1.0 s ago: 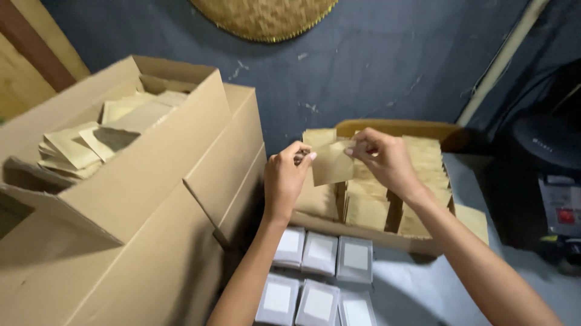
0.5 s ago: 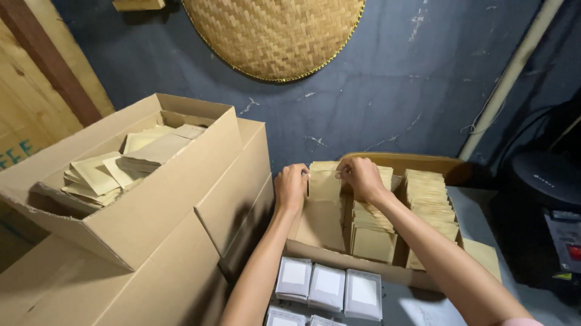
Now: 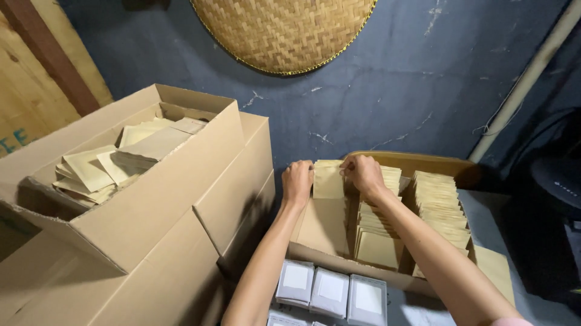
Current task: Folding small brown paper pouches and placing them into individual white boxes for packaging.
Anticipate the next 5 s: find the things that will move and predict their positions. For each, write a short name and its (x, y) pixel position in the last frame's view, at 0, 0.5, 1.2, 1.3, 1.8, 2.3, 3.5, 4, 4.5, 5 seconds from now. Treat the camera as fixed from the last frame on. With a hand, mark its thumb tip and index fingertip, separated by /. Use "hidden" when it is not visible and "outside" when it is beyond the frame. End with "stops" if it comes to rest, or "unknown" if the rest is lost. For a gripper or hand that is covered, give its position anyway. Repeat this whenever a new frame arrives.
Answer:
small brown paper pouch: (494, 272) (494, 272) (494, 272) (494, 272) (497, 273) (521, 286) outside outside outside outside
left hand: (311, 172)/(313, 172) (306, 168)/(305, 160) (337, 241)/(336, 236) (345, 262)/(342, 256) (376, 317)/(374, 308) outside/(391, 325) outside outside outside outside
right hand: (345, 173)/(342, 169) (353, 166)/(350, 161) (506, 260)/(505, 255) (510, 275)/(505, 268) (486, 306)/(482, 284) (543, 296)/(529, 291) outside outside outside outside

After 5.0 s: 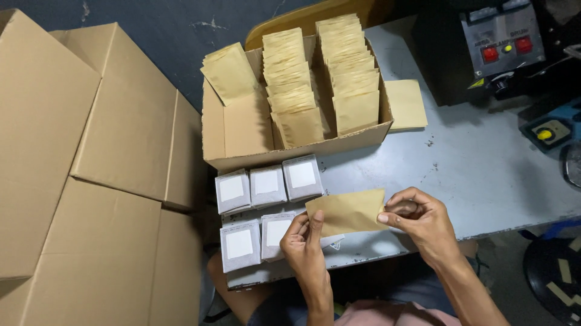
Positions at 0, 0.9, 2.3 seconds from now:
small brown paper pouch: (346, 212) (361, 214) (365, 224)
left hand: (319, 212)/(323, 215) (329, 220)/(328, 223) (327, 224)/(326, 221)
right hand: (379, 218)/(388, 208) (389, 215)/(395, 218) (400, 216)/(378, 216)

